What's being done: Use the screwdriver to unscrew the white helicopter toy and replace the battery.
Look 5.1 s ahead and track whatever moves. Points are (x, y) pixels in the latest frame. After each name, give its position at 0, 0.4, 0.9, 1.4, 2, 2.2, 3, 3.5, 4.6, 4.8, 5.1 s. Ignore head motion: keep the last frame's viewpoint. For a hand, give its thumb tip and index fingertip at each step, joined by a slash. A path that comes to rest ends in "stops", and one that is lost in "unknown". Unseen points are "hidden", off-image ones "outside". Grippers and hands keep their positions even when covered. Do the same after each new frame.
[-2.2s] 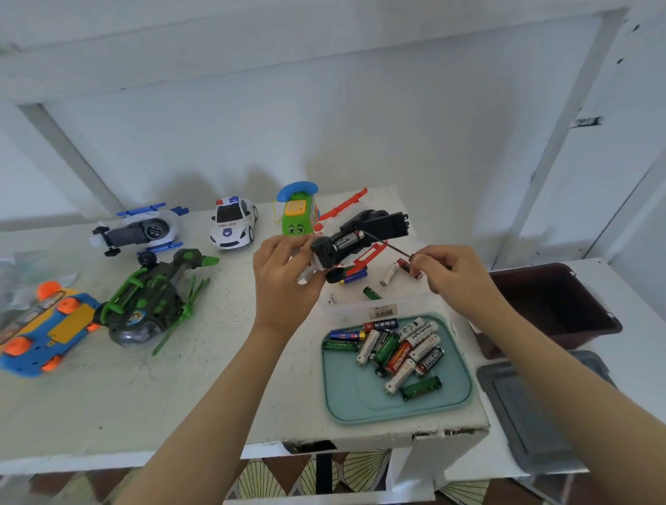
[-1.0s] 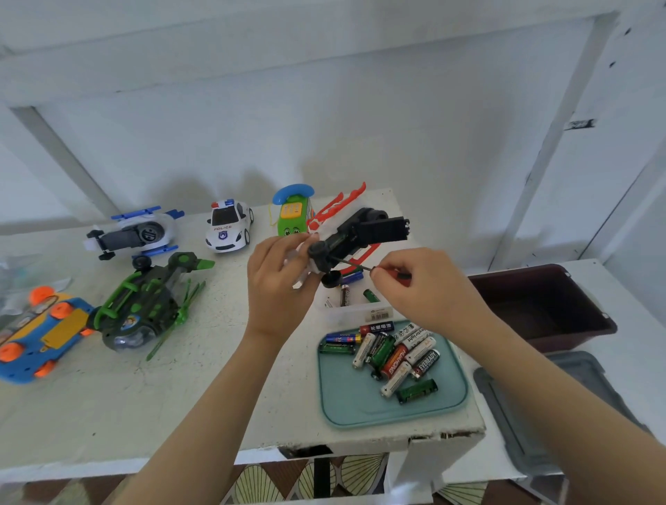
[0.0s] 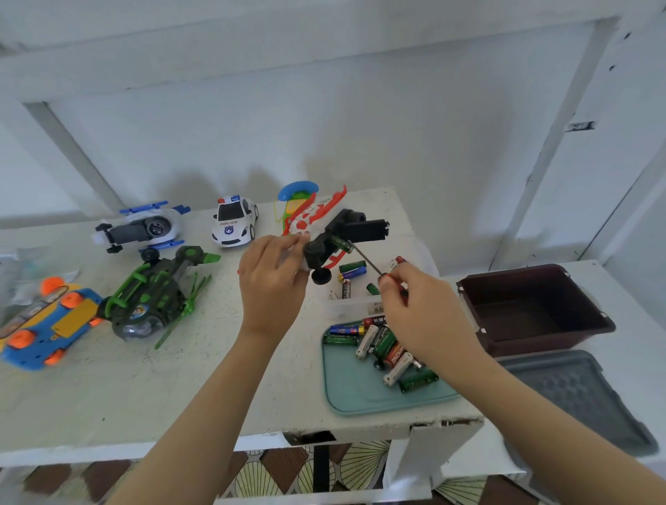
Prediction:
white toy helicopter with red skids: (328, 235) (325, 240) (247, 281) (246, 318) stops
red-handled screwdriver: (393, 283) (387, 285) (332, 361) (321, 377) (313, 387) stops
blue battery: (344, 330) (344, 330) (344, 330) (344, 330) (344, 330) (341, 329) (248, 318) hidden hidden (247, 321) (245, 321)
dark green battery: (341, 244) (362, 262) (389, 285) stops
left hand: (300, 250)/(299, 233) (297, 255)/(296, 237) (254, 311)/(229, 311) (246, 355)/(222, 349) (238, 352)/(217, 343) (238, 352)/(214, 342) (237, 349)/(214, 344) stops
right hand: (384, 273)/(386, 293) (383, 271)/(378, 286) (329, 348)/(340, 354) (333, 321)/(335, 320) (360, 318)/(356, 322) (346, 316)/(347, 317) (236, 323)/(229, 320) (237, 335)/(224, 336) (253, 335)/(245, 340) (279, 342)/(250, 334) (332, 337)/(319, 328)

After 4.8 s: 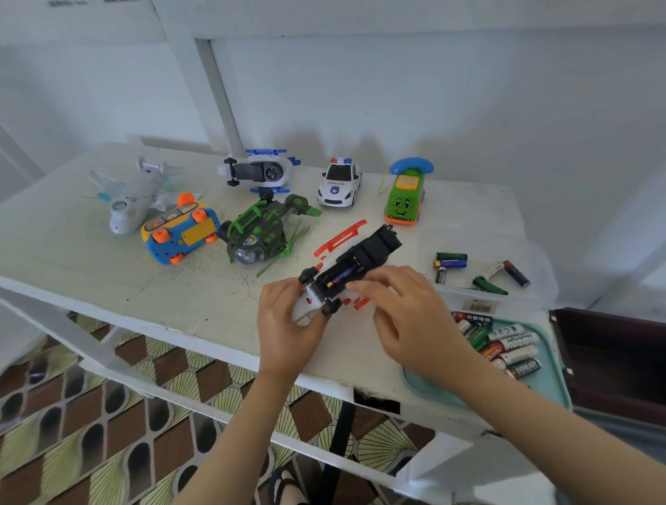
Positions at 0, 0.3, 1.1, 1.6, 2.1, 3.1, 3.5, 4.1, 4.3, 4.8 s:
green battery: hidden (424, 324) (371, 272) (341, 281) (342, 282) (344, 284) stops
right hand: (378, 304)/(351, 288) (423, 318)/(410, 305) (370, 279)/(354, 261) (350, 277)/(342, 272) (341, 282)/(329, 286) (367, 290)/(360, 274) (422, 291)/(401, 291) (446, 342)/(440, 336) (446, 340)/(442, 337) (377, 292)/(374, 282)

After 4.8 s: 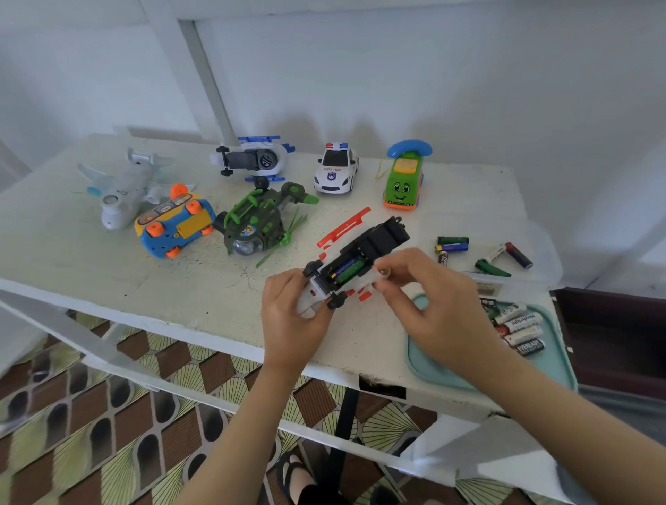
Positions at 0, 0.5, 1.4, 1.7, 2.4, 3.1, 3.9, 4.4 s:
red-handled screwdriver: (427, 343) (427, 343) (427, 343) (427, 343) (427, 343) (427, 343) (371, 254) (336, 204)
white battery: (383, 273) (346, 260) (337, 259) (340, 260) hidden hidden hidden hidden
right hand: (380, 279)/(377, 269) (356, 257)/(364, 245) (359, 278)/(353, 247) (383, 260)/(378, 252) (346, 277)/(332, 261) (377, 284)/(391, 286) (360, 261)/(356, 236) (347, 206)/(330, 168)

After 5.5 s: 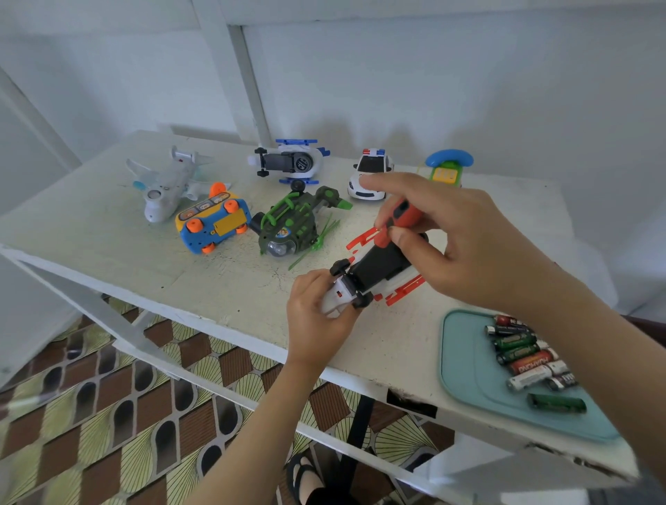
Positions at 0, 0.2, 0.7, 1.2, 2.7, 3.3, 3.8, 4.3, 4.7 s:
red-handled screwdriver: (396, 225) (389, 216) (428, 184) (385, 271) (445, 251) hidden hidden (384, 265) (380, 265)
right hand: (395, 227)/(359, 178) (380, 218)/(360, 170) (426, 180)/(428, 122) (363, 272)/(346, 254) (417, 234)/(431, 203) (393, 295)/(358, 272) (370, 275)/(336, 241) (356, 261)/(351, 248) (361, 267)/(361, 269)

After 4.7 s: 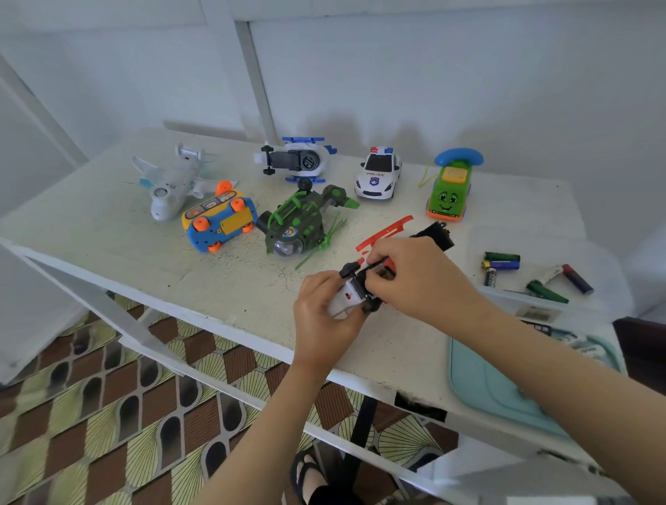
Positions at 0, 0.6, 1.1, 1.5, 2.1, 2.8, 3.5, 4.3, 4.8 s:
red-handled screwdriver: (390, 267) (396, 277) (418, 277) (438, 276) (428, 277) (413, 290) (417, 296) (421, 303) (443, 344)
white battery: (376, 260) (372, 261) (382, 257) (393, 265) (393, 270) (382, 261) (381, 266) (380, 264) (375, 261)
right hand: (370, 269)/(369, 270) (378, 267)/(379, 275) (372, 257)/(376, 260) (396, 263)/(393, 273) (398, 257)/(400, 252) (398, 265)/(400, 243) (399, 289)/(394, 264) (405, 278)/(396, 244) (394, 280)/(387, 239)

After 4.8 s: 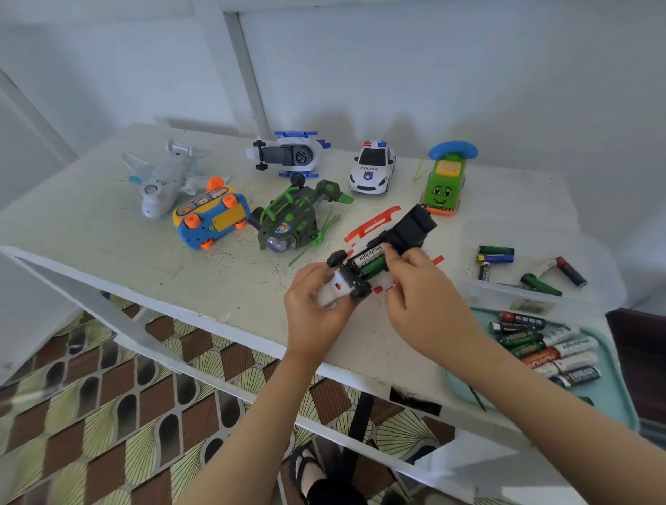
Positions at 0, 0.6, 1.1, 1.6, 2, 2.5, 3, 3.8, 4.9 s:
red-handled screwdriver: (437, 338) (430, 296) (411, 273) (391, 247) (381, 197) (384, 203) (381, 213) (370, 199) (377, 199)
right hand: (388, 275)/(381, 234) (405, 274)/(391, 236) (383, 299)/(355, 260) (377, 226)/(362, 189) (366, 181)/(357, 174) (371, 187)/(358, 180) (372, 205)/(354, 196) (362, 189)/(335, 118) (352, 175)/(342, 123)

